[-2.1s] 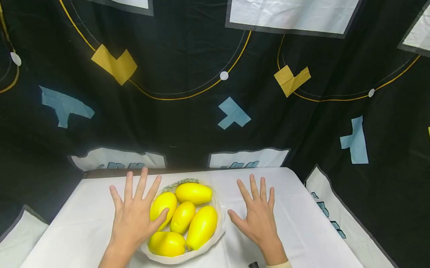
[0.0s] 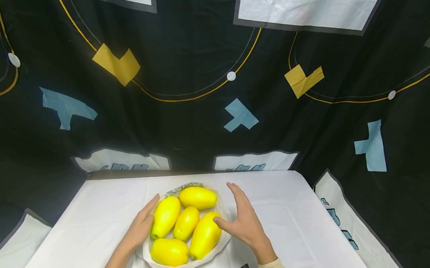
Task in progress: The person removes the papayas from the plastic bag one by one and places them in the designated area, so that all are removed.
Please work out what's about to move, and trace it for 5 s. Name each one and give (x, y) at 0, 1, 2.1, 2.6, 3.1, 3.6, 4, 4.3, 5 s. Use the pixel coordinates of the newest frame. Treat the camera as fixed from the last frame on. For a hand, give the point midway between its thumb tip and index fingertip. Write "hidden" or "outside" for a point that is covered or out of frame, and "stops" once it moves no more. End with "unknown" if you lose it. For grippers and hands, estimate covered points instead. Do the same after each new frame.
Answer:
large yellow papaya: (206, 236) (206, 236) (205, 236) (206, 232) (212, 223) (227, 216) (241, 211) (248, 212) (255, 218)
right hand: (216, 199) (197, 222) (192, 230) (195, 227) (202, 219) (216, 212) (230, 207) (239, 207) (245, 212)

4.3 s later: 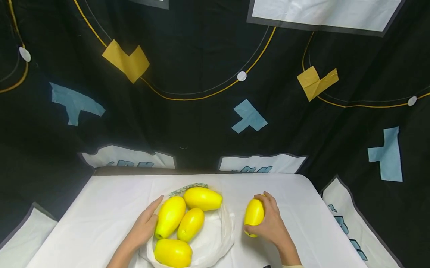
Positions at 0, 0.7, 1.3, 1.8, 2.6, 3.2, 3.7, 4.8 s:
large yellow papaya: (254, 217) (261, 223) (260, 223) (263, 221) stops
right hand: (244, 210) (250, 216) (248, 214) (253, 203) (238, 197) (220, 199) (205, 203) (195, 210)

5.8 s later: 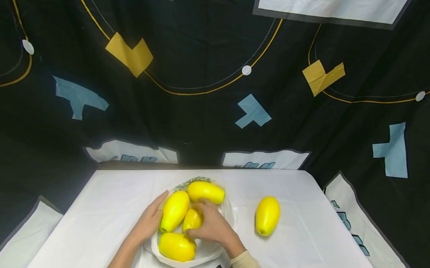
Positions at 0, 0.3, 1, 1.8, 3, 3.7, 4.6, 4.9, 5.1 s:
small yellow papaya: (194, 220) (195, 222) (198, 226) (205, 220) (228, 202) (246, 200) (264, 200) (267, 201) (271, 202)
right hand: (184, 217) (184, 218) (184, 224) (192, 218) (214, 203) (232, 198) (250, 196) (254, 197) (258, 198)

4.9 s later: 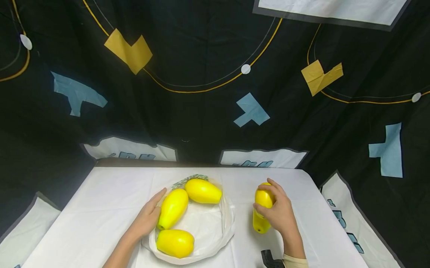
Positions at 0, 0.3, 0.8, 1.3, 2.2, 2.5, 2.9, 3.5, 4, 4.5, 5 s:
small yellow papaya: (265, 199) (268, 200) (275, 204) (280, 211) (286, 222) stops
right hand: (251, 196) (256, 196) (264, 199) (268, 202) (274, 213) (274, 215) (274, 215) (276, 203) (261, 197) (241, 196) (225, 196)

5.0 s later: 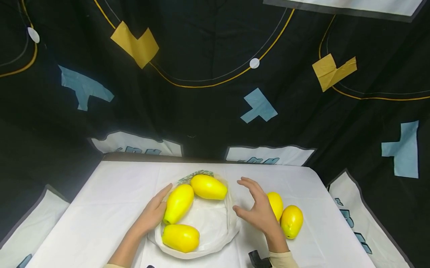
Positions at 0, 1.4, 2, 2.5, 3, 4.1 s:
stout yellow papaya: (181, 237) (181, 237) (181, 237) (181, 237) (181, 238) (188, 230)
right hand: (231, 193) (189, 215) (182, 224) (177, 231) (173, 238) (180, 231)

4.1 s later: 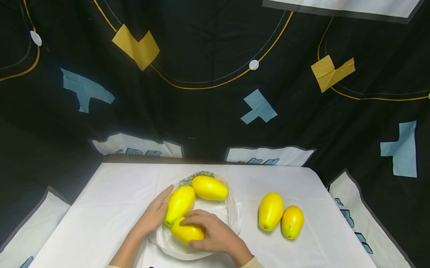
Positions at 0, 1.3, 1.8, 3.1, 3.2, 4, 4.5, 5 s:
stout yellow papaya: (189, 231) (217, 205) (231, 200) (270, 194) (273, 193) (298, 199) (307, 205) (311, 212)
right hand: (181, 232) (209, 207) (222, 201) (261, 188) (265, 188) (291, 190) (300, 197) (305, 202)

